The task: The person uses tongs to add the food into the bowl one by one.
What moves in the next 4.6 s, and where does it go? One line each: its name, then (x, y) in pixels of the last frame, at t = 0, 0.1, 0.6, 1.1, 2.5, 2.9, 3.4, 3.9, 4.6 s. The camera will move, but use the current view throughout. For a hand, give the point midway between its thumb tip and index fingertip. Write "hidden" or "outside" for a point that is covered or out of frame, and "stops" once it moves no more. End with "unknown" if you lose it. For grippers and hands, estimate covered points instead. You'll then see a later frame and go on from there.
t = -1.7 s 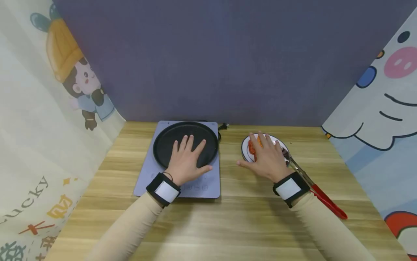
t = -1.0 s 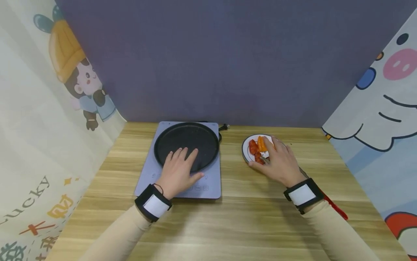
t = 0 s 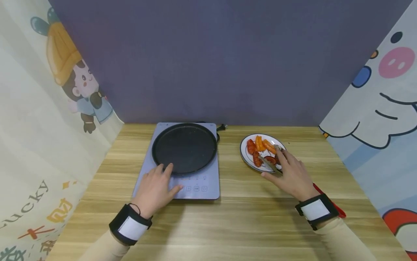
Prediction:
left hand: (177, 177) (175, 178) (167, 188) (162, 193) (155, 195) stops
right hand: (273, 162) (275, 165) (285, 173) unknown

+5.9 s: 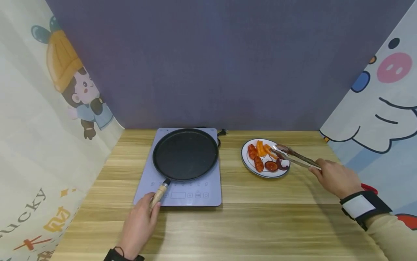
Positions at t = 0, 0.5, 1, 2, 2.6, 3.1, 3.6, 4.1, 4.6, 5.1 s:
metal tongs with red handles: (315, 166) (313, 165) (309, 163) (306, 163) (305, 164) (307, 163) (307, 164) (305, 166) (302, 162) (293, 158)
orange food strip: (269, 150) (269, 150) (269, 150) (269, 150) (268, 148) (269, 143) (269, 144) (267, 147) (265, 138) (253, 134)
right hand: (319, 173) (316, 172) (313, 169) (309, 169) (308, 169) (310, 168) (311, 169) (308, 170) (305, 164) (295, 161)

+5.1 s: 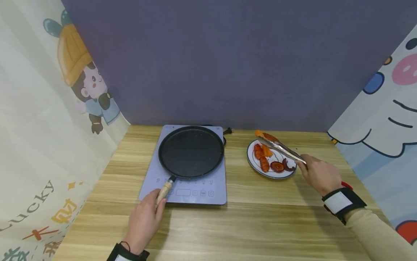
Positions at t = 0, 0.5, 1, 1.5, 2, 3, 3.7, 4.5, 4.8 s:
metal tongs with red handles: (300, 159) (287, 154) (272, 151) (255, 150) (244, 146) (228, 140) (219, 142) (215, 144) (216, 144)
orange food strip: (260, 134) (245, 133) (230, 135) (214, 136) (204, 133) (191, 129) (185, 135) stops
right hand: (303, 163) (290, 159) (276, 157) (258, 154) (248, 150) (231, 143) (221, 146) (218, 148) (218, 149)

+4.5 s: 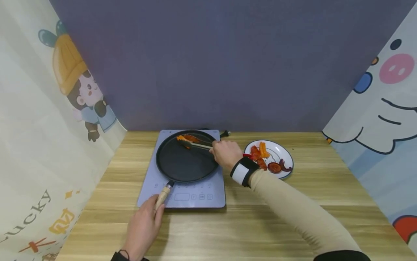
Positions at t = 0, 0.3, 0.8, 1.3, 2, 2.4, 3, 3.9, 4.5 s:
metal tongs with red handles: (212, 147) (213, 147) (212, 147) (213, 148) (213, 149) (213, 148) (219, 146) (236, 149) (244, 151)
right hand: (215, 150) (215, 151) (215, 151) (215, 152) (215, 152) (215, 152) (223, 150) (238, 153) (246, 153)

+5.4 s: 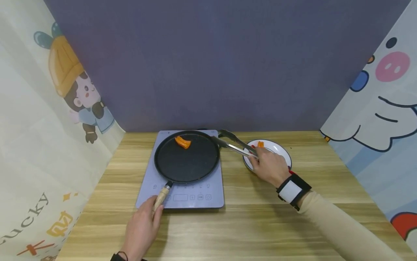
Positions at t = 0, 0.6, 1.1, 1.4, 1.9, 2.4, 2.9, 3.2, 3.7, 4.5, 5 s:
metal tongs with red handles: (251, 152) (260, 154) (266, 157) (271, 158) (279, 159) (287, 162) (292, 165) stops
right hand: (254, 155) (264, 161) (269, 163) (273, 164) (282, 165) (292, 168) (298, 172) stops

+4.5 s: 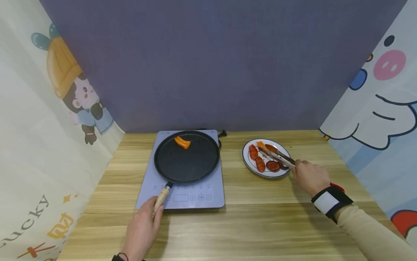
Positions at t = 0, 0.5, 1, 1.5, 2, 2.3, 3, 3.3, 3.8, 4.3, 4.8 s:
metal tongs with red handles: (295, 165) (295, 164) (296, 161) (296, 162) (297, 161) (298, 157) (289, 145) (282, 142) (273, 142) (263, 143) (253, 145)
orange food strip: (262, 147) (262, 147) (263, 144) (261, 145) (262, 144) (263, 140) (253, 128) (245, 126) (236, 128) (226, 128) (218, 131)
right hand: (300, 171) (300, 169) (302, 168) (301, 168) (301, 166) (301, 162) (295, 151) (286, 146) (276, 146) (267, 148) (258, 149)

